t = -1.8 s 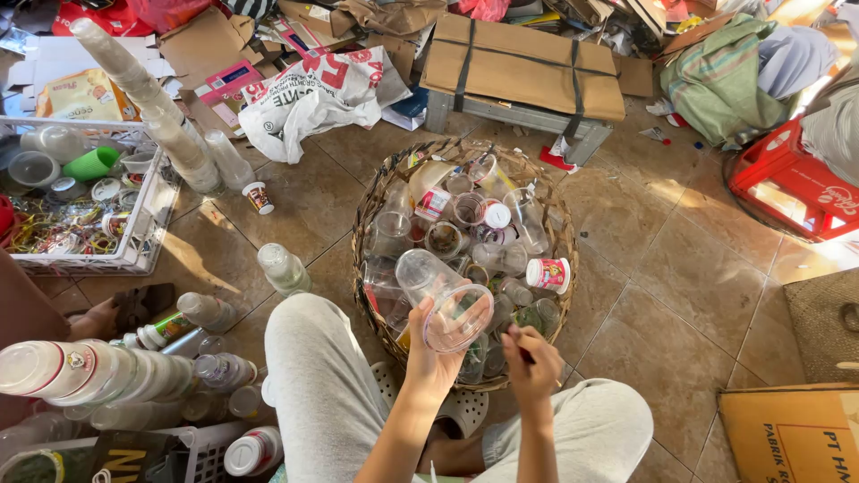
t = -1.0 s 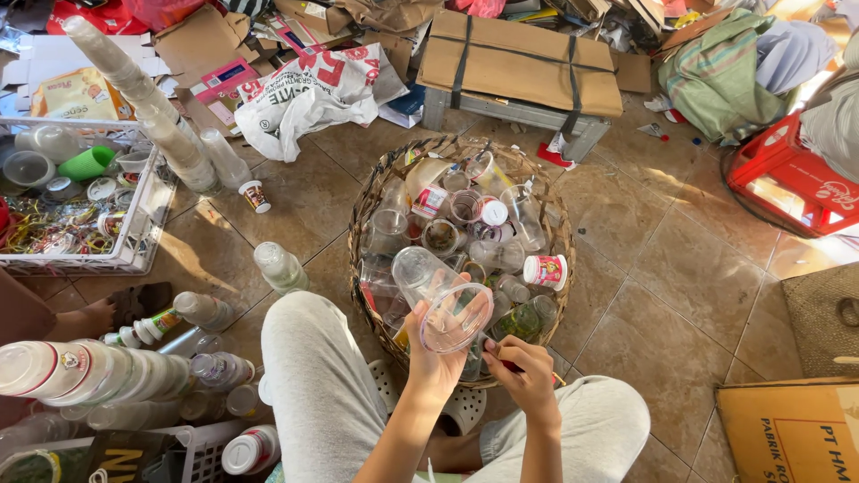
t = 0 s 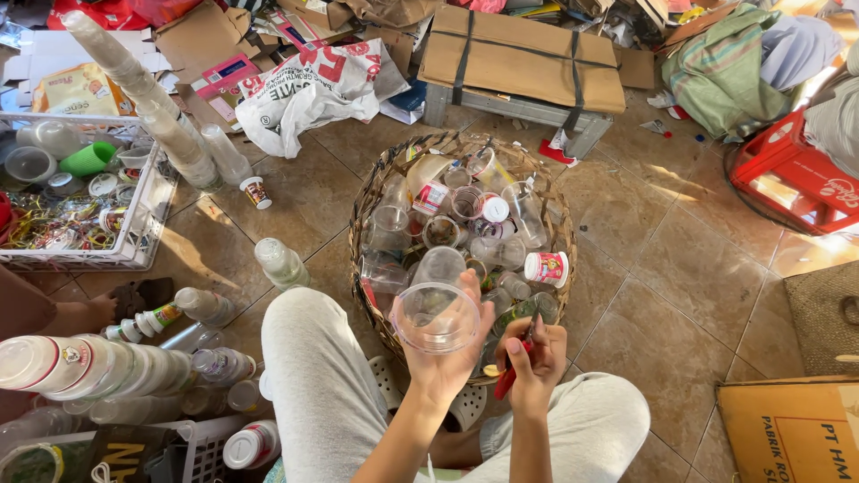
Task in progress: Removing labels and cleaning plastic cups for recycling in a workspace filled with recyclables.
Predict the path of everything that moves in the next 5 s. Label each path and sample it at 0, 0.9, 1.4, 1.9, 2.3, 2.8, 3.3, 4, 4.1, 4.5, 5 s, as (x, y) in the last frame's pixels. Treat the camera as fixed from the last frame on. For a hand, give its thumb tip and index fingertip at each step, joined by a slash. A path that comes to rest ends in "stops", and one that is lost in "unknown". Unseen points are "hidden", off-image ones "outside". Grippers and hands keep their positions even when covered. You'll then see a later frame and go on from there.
clear plastic cup: (438, 303) (446, 301) (380, 278) (375, 289) (359, 308) (352, 316) (355, 306) (377, 280) (379, 275) (404, 282) (437, 268)
red-handled cutter knife: (515, 362) (511, 384) (455, 356) (437, 363) (454, 328) (462, 305) (457, 332) (450, 356) (443, 362) (440, 371) (493, 342)
wicker basket of used cups: (462, 258) (462, 258) (460, 258) (454, 266) (456, 237) (452, 214) (459, 229) (457, 257) (452, 264) stops
left hand: (401, 293)/(468, 270) (409, 290)/(470, 273) (344, 272)/(388, 250) (344, 285)/(381, 267) (332, 304)/(371, 289) (324, 308)/(371, 294) (330, 298)/(361, 286) (353, 273)/(381, 271) (355, 267)/(382, 264) (380, 270)/(414, 265) (419, 251)/(445, 253)
right hand: (516, 338)/(532, 332) (516, 348)/(540, 318) (432, 362)/(455, 334) (429, 363)/(437, 344) (437, 318)/(447, 316) (450, 296)/(454, 293) (445, 328)/(452, 327) (440, 362)/(452, 363) (432, 374)/(441, 373) (426, 385)/(438, 381) (470, 313)/(468, 315)

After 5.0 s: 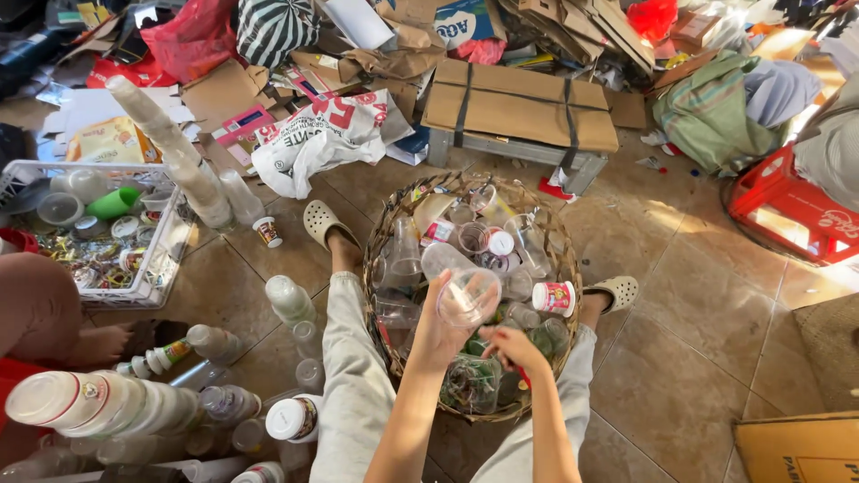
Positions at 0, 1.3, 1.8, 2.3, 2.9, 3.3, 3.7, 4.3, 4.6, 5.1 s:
clear plastic cup: (462, 287) (492, 306) (489, 310) (483, 311) (480, 311) (475, 310) (472, 315) (482, 312) stops
red-handled cutter knife: (514, 364) (512, 357) (527, 355) (517, 364) (522, 353) (516, 350) (522, 350) (521, 358) (537, 350) (533, 358)
left hand: (445, 270)/(469, 272) (505, 320)/(495, 298) (505, 324)/(478, 301) (501, 322)/(493, 305) (501, 325)/(470, 302) (493, 325)/(464, 304) (486, 322)/(467, 301) (495, 324)/(477, 302) (509, 331)/(480, 303) (502, 330)/(476, 305)
right hand: (490, 335)/(487, 337) (488, 354)/(499, 356) (505, 347)/(515, 352) (489, 364)/(500, 359) (502, 347)/(507, 351) (501, 340)/(501, 342) (501, 339)/(506, 343) (499, 352)/(504, 347) (519, 341)/(519, 342) (514, 350)/(514, 351)

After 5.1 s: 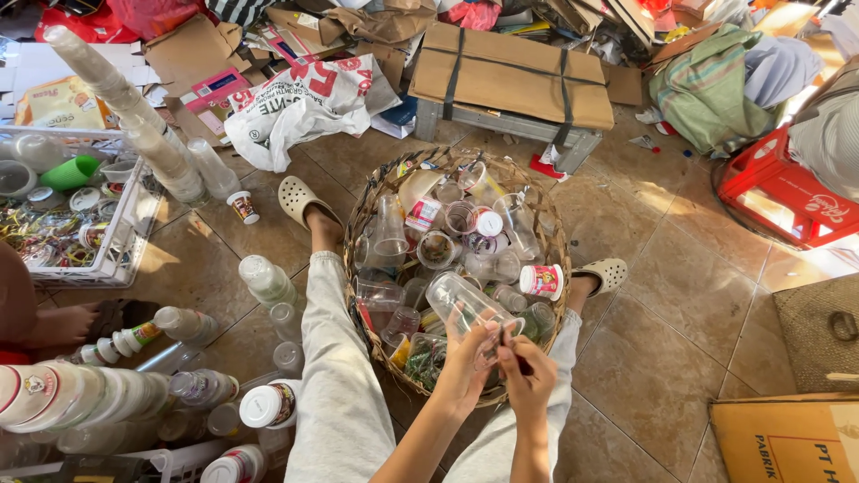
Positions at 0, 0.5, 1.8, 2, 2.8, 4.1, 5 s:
clear plastic cup: (471, 313) (442, 303) (453, 300) (460, 302) (465, 307) stops
red-handled cutter knife: (519, 361) (538, 358) (543, 376) (519, 372) (510, 365) stops
left hand: (488, 332)/(461, 302) (477, 332)/(421, 292) (464, 322)/(443, 280) (470, 322)/(450, 283) (469, 332)/(489, 300) (463, 330)/(487, 296) (475, 336)/(466, 289)
right hand: (499, 353)/(500, 352) (538, 340)/(533, 334) (557, 344)/(548, 341) (519, 359)/(520, 341) (491, 347)/(495, 346) (488, 356)/(491, 345) (493, 356)/(495, 346)

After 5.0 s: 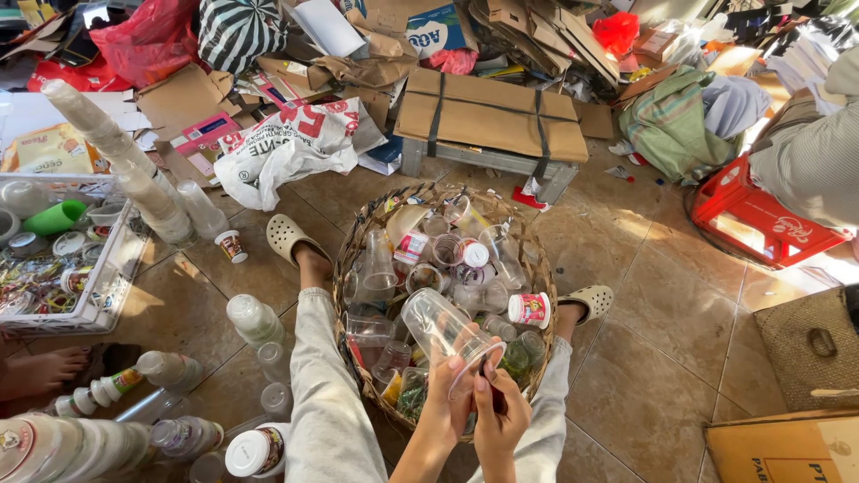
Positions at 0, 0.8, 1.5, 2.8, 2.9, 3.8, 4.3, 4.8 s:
clear plastic cup: (451, 337) (432, 337) (437, 335) (454, 332) (458, 332) (465, 336) (459, 336) (457, 340)
left hand: (458, 362)/(450, 315) (436, 355)/(434, 315) (456, 371)/(426, 306) (447, 351)/(456, 313) (438, 357)/(465, 315) (475, 382)/(457, 309) (470, 383)/(447, 313) (477, 388)/(442, 312)

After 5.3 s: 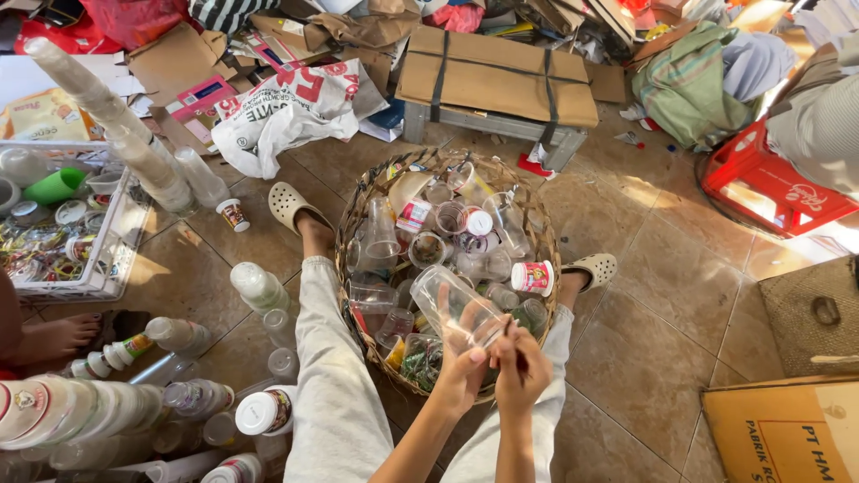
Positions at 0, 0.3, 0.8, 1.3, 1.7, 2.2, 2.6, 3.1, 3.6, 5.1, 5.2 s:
clear plastic cup: (458, 311) (460, 309) (467, 311) (465, 311) (457, 305) (453, 299) (456, 299) (457, 292) (465, 298) (431, 316) (432, 317)
red-handled cutter knife: (518, 354) (513, 356) (511, 354) (510, 347) (508, 346) (494, 346) (504, 349) (524, 355) (529, 355) (497, 377) (497, 377)
left hand: (489, 356)/(443, 285) (482, 351)/(490, 303) (481, 346)/(487, 303) (484, 336)/(448, 289) (488, 335)/(433, 284) (457, 319)/(434, 274) (440, 311)/(442, 272) (440, 306)/(449, 269) (442, 305)/(466, 280) (404, 303)/(429, 278) (404, 302)/(431, 278)
right hand: (503, 341)/(501, 344) (490, 345)/(493, 344) (494, 349)/(495, 346) (496, 336)/(493, 329) (513, 327)/(504, 326) (495, 339)/(491, 339) (505, 340)/(500, 330) (506, 348)/(528, 330) (505, 345)/(532, 333) (468, 367)/(483, 370) (468, 366)/(480, 367)

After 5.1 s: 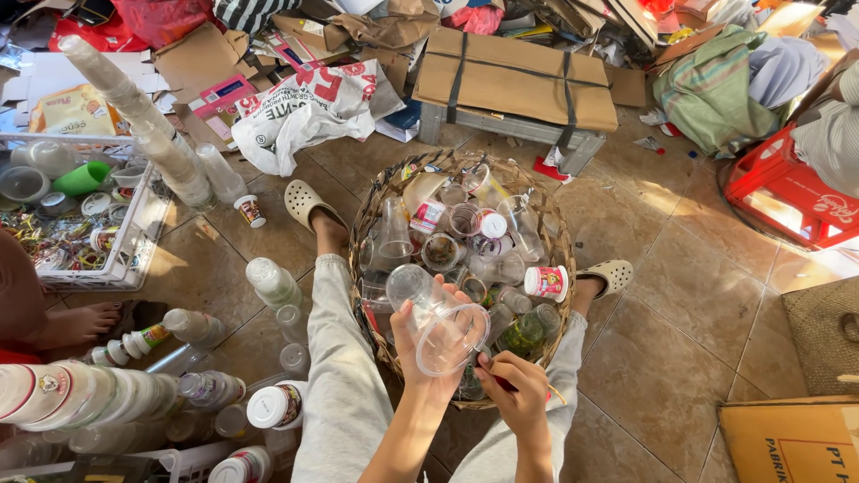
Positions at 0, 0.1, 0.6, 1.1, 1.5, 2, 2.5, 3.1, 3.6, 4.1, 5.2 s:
clear plastic cup: (436, 318) (436, 319) (439, 320) (444, 309) (450, 303) (466, 306) (475, 306) (484, 305) (473, 302) (471, 305) (464, 303)
red-handled cutter knife: (502, 381) (502, 382) (505, 374) (530, 360) (515, 358) (505, 371) (509, 367) (519, 363) (515, 361) (509, 360) (500, 361)
left hand: (408, 304)/(435, 279) (409, 303)/(436, 279) (412, 300)/(437, 284) (409, 293)/(441, 287) (446, 309)/(427, 275) (449, 311)/(484, 290) (467, 332)/(479, 285) (470, 332)/(459, 283) (461, 322)/(452, 276) (457, 323)/(460, 283) (457, 327)/(456, 283)
right hand: (473, 370)/(488, 374) (473, 369)/(485, 371) (479, 360)/(489, 366) (512, 356)/(521, 340) (500, 358)/(510, 331) (488, 366)/(497, 343) (499, 365)/(524, 325) (504, 361)/(520, 321) (499, 359)/(510, 316) (493, 356)/(506, 319) (485, 360)/(498, 320)

